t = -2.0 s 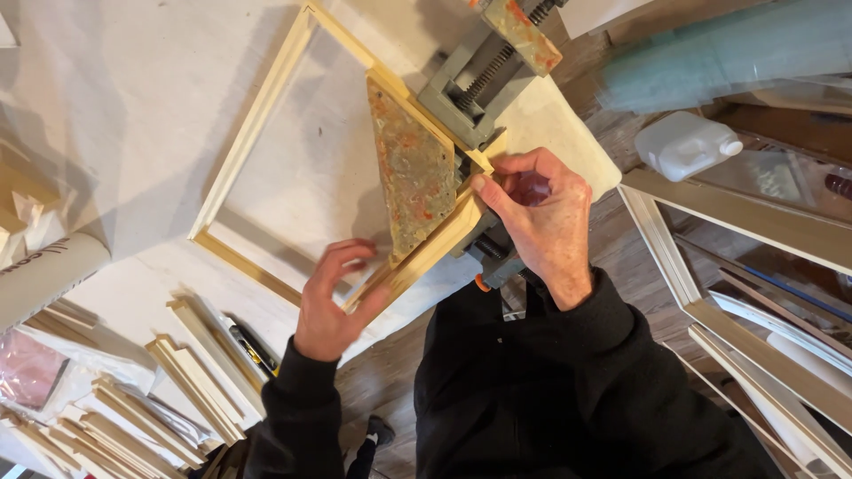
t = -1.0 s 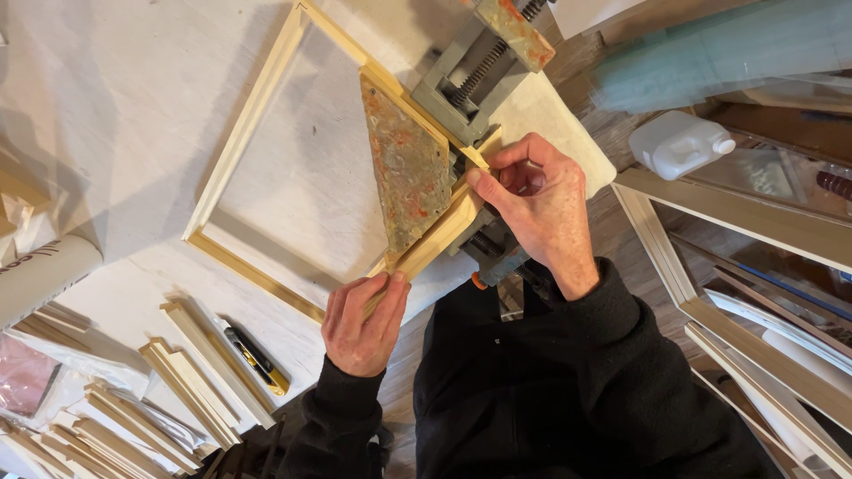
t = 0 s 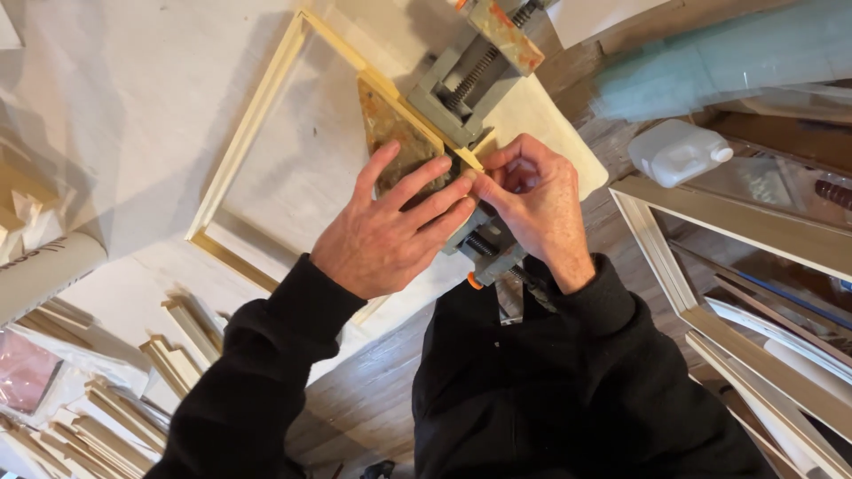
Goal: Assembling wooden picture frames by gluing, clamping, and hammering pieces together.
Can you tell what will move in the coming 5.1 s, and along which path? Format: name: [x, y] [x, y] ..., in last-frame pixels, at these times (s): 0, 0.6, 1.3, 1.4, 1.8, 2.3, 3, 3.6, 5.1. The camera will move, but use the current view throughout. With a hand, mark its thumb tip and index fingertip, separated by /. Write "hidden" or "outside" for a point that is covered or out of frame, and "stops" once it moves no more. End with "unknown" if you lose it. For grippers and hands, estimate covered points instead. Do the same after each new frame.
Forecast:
rectangular wooden picture frame: [329, 173] [327, 183] [334, 180] [332, 176] [333, 177] [326, 176] [324, 194] [319, 208] [319, 208]
wooden strip with angled tip: [379, 301] [380, 302] [381, 302] [373, 305] [376, 307] [478, 190] [481, 168] [400, 260] [400, 260]
black clamp screw handle: [535, 286] [535, 286] [566, 306] [562, 303] [556, 309] [535, 304] [559, 277] [571, 277] [499, 388]
black clamp screw handle: [528, 9] [528, 9] [528, 9] [528, 9] [528, 9] [528, 9] [528, 9] outside [359, 360]
strip of metal V-nails: hidden [343, 337] [343, 337] [343, 337] [343, 337] [343, 337] [343, 337] [343, 337] [435, 404]
left hand: [437, 235]/[466, 199] [444, 241]/[462, 200] [444, 243]/[463, 201] [443, 243]/[463, 202] [443, 244]/[463, 203] [450, 241]/[462, 199] [469, 232]/[467, 200] [598, 253]/[594, 254] [455, 372]/[459, 360]
right hand: [471, 174]/[491, 169] [483, 160]/[487, 163] [550, 315]/[566, 291] [551, 310]/[559, 288] [561, 299]/[558, 317] [527, 303]/[539, 278] [546, 287]/[569, 298] outside [465, 389]/[424, 391]

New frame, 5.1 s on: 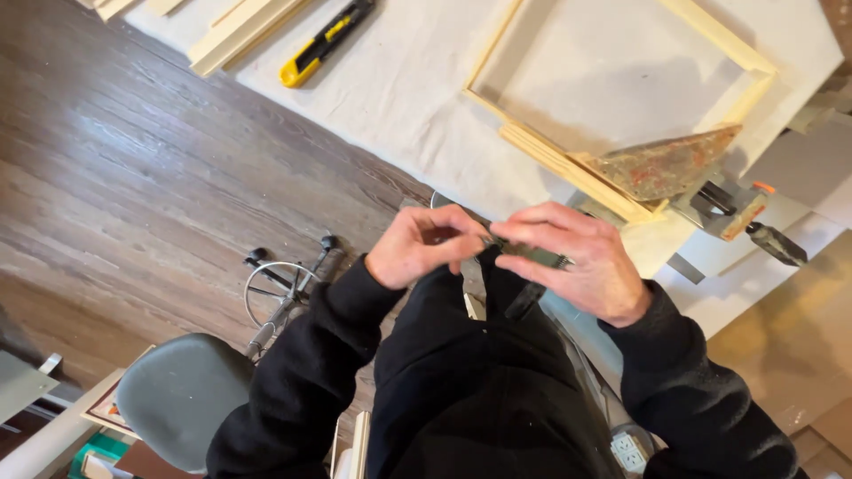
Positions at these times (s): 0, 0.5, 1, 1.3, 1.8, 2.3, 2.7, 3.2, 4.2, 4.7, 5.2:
strip of metal V-nails: [487, 241] [478, 249] [477, 254] [482, 250] [439, 128] [430, 134] stops
single small metal V-nail: hidden hidden hidden [511, 259] [562, 226] [551, 228] [553, 241] [543, 266] [582, 332] [625, 359] [665, 356]
left hand: [474, 242]/[481, 242] [490, 264]/[493, 260] [498, 266]/[502, 265] [490, 255]/[498, 252] [456, 139]/[459, 125] [540, 241]/[542, 224] [541, 250]/[543, 233] [538, 279]/[533, 255] [579, 341]/[581, 335] [644, 386]/[636, 373] [555, 345]/[536, 375]
right hand: [503, 264]/[496, 225] [508, 265]/[503, 245] [512, 271]/[513, 251] [517, 269]/[526, 254] [577, 228]/[563, 230] [576, 229]/[564, 238] [567, 248]/[571, 268] [553, 275]/[552, 279] [590, 321]/[587, 332] [645, 366]/[633, 356] [678, 354]/[671, 363]

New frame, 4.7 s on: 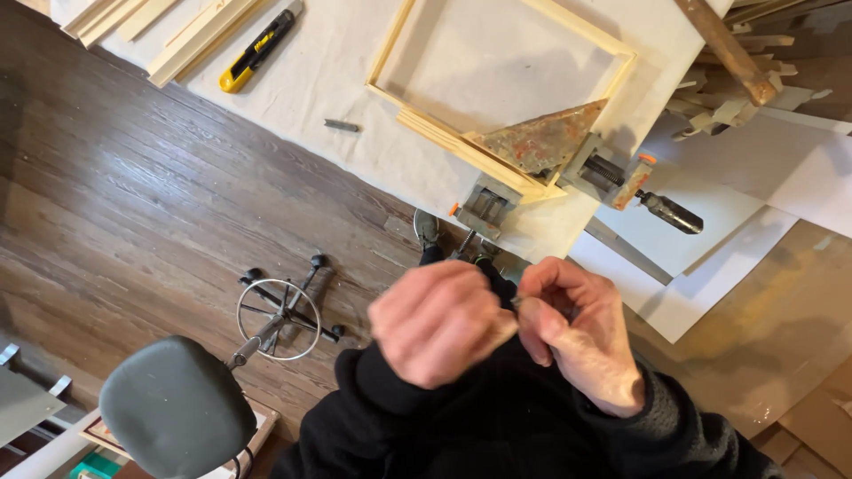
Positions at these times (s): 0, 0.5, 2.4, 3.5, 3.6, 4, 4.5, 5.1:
single small metal V-nail: [516, 303] [555, 300] hidden hidden hidden hidden hidden hidden
wooden-handled hammer: [722, 40] [722, 40] hidden [628, 294] [622, 287] [611, 280] [607, 278] [637, 301]
left hand: [516, 314]/[495, 294] [458, 297]/[437, 323] [572, 216]/[572, 208] [567, 216]/[566, 208] [566, 215]/[566, 208] [562, 213]/[563, 205] stops
right hand: [530, 305]/[527, 302] [564, 296]/[561, 307] [824, 153]/[799, 171] [625, 347]/[633, 320] [620, 342]/[629, 315] [611, 333]/[621, 307] [608, 330]/[618, 304] [621, 354]/[636, 328]

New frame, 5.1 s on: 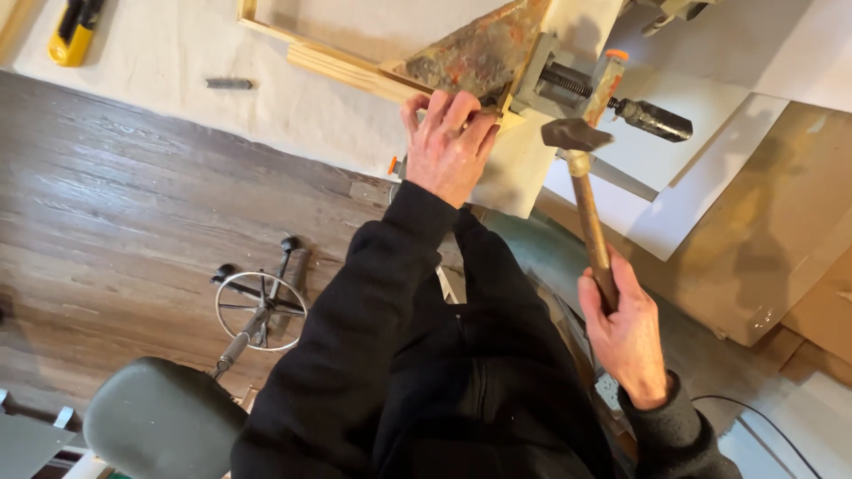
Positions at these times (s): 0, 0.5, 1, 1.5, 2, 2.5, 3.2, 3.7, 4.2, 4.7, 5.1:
black clamp screw handle: [407, 252] [407, 252] [407, 252] [407, 252] [407, 252] [407, 252] [407, 252] [407, 252] [412, 274] [421, 284] [410, 284]
black clamp screw handle: [655, 121] [655, 121] [655, 121] [655, 121] [655, 121] [655, 121] [655, 121] [655, 121] [639, 152] [636, 141] [658, 147]
wooden-handled hammer: [590, 220] [566, 214] [544, 198] [573, 188] [520, 184] [575, 199] [657, 87] [704, 0] outside stops
left hand: [490, 133]/[489, 119] [474, 115]/[475, 6] [463, 130]/[474, 25] [463, 129]/[469, 27] [465, 131]/[472, 25] [464, 129]/[471, 25] [485, 166]/[467, 63] [365, 292]/[368, 274] [427, 258]/[413, 270] [439, 277]/[427, 293] [426, 276]/[402, 267]
right hand: [590, 280]/[601, 247] [578, 276]/[578, 264] [558, 253]/[561, 242] [563, 250]/[565, 241] [546, 245]/[553, 236] [560, 251]/[564, 237] [661, 172]/[683, 145] unknown

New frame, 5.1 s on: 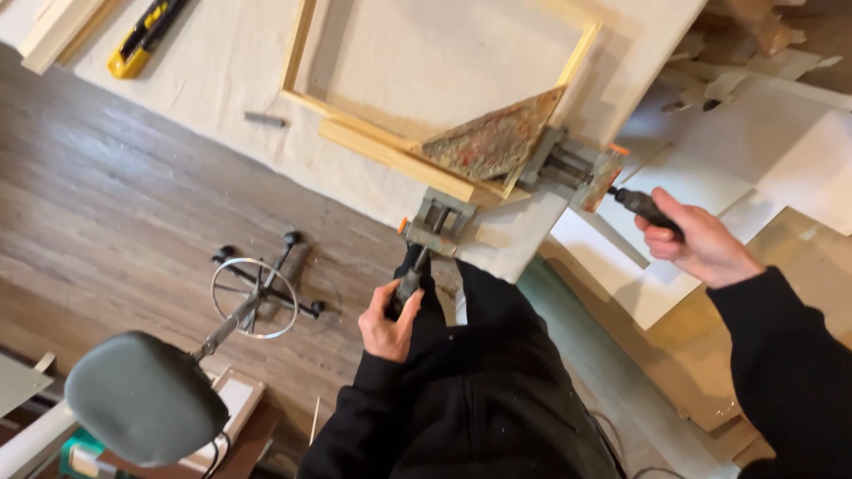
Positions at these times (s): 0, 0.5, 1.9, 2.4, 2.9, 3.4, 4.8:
rectangular wooden picture frame: [439, 69] [439, 69] [439, 69] [439, 69] [384, 32] [388, 27] hidden
paint-stained triangular plate: [499, 141] [499, 141] [483, 131] [437, 95] [433, 61] stops
black clamp screw handle: [403, 293] [403, 297] hidden [373, 267] stops
black clamp screw handle: [650, 213] [656, 211] [624, 167] stops
left hand: [420, 289]/[400, 276] [395, 275]/[422, 304] [470, 184]/[441, 113] [435, 143]/[396, 64] [282, 71]/[245, 48] [224, 52]/[221, 37] unknown
right hand: [665, 191]/[645, 226] [640, 212]/[666, 195] [649, 207]/[680, 186] [637, 168]/[657, 150] [536, 31]/[549, 2] outside unknown

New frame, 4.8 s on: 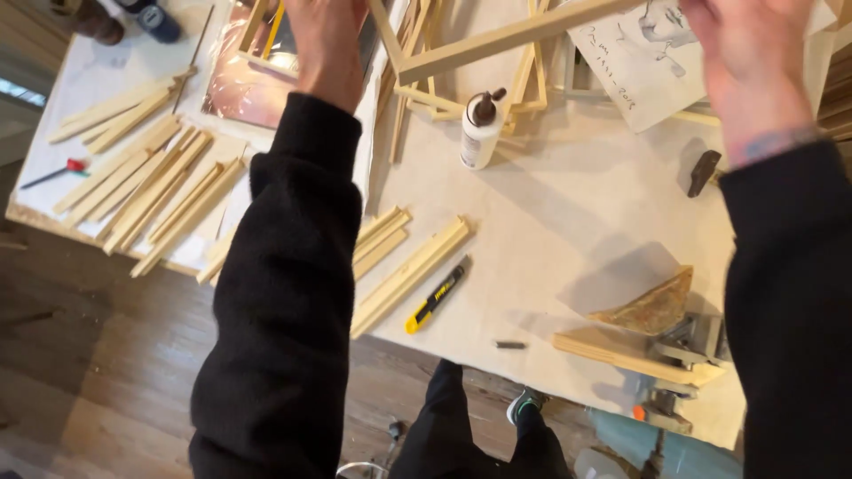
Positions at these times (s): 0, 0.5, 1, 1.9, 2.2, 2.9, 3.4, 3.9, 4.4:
rectangular wooden picture frame: [513, 13] [465, 11] [453, 47] hidden hidden hidden hidden hidden hidden
wooden strip with angled tip: [632, 359] [632, 359] [632, 359] [632, 359] [632, 359] [624, 332] stops
yellow and black utility knife: [437, 298] [437, 298] [437, 298] [517, 360] [711, 471] [721, 445] [719, 444] [718, 441] [730, 445]
left hand: outside [383, 29]/outside [383, 86]/[366, 65] [542, 362]/[540, 337] [705, 431]/[713, 394] [687, 376]/[708, 352] stops

